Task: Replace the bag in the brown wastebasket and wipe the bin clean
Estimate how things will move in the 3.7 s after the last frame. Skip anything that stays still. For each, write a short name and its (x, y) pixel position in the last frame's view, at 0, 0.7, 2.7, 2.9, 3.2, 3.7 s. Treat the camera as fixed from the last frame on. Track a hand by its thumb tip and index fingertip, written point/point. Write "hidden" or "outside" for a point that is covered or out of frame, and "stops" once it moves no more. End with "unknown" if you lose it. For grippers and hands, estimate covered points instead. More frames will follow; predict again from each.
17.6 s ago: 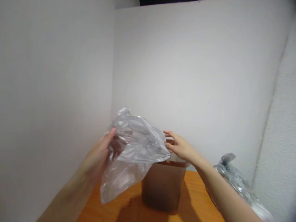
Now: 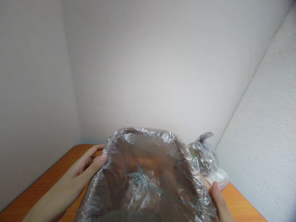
empty translucent bin liner: (146, 176) (148, 164) (147, 159) stops
left hand: (111, 150)/(114, 146) (119, 128)/(124, 135) (102, 179)/(98, 184) (106, 176)/(104, 181) (104, 172)/(103, 176) (105, 169)/(105, 170)
right hand: (210, 174)/(183, 164) (191, 151)/(175, 145) unknown

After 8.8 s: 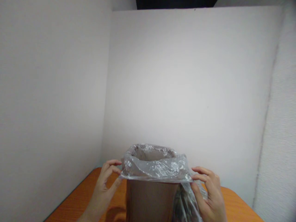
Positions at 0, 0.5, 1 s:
empty translucent bin liner: (155, 164) (152, 157) (153, 160)
left hand: (122, 175)/(120, 178) (133, 141)/(132, 145) (137, 142)/(138, 143)
right hand: (193, 183)/(192, 180) (170, 140)/(171, 141) (165, 147)/(166, 150)

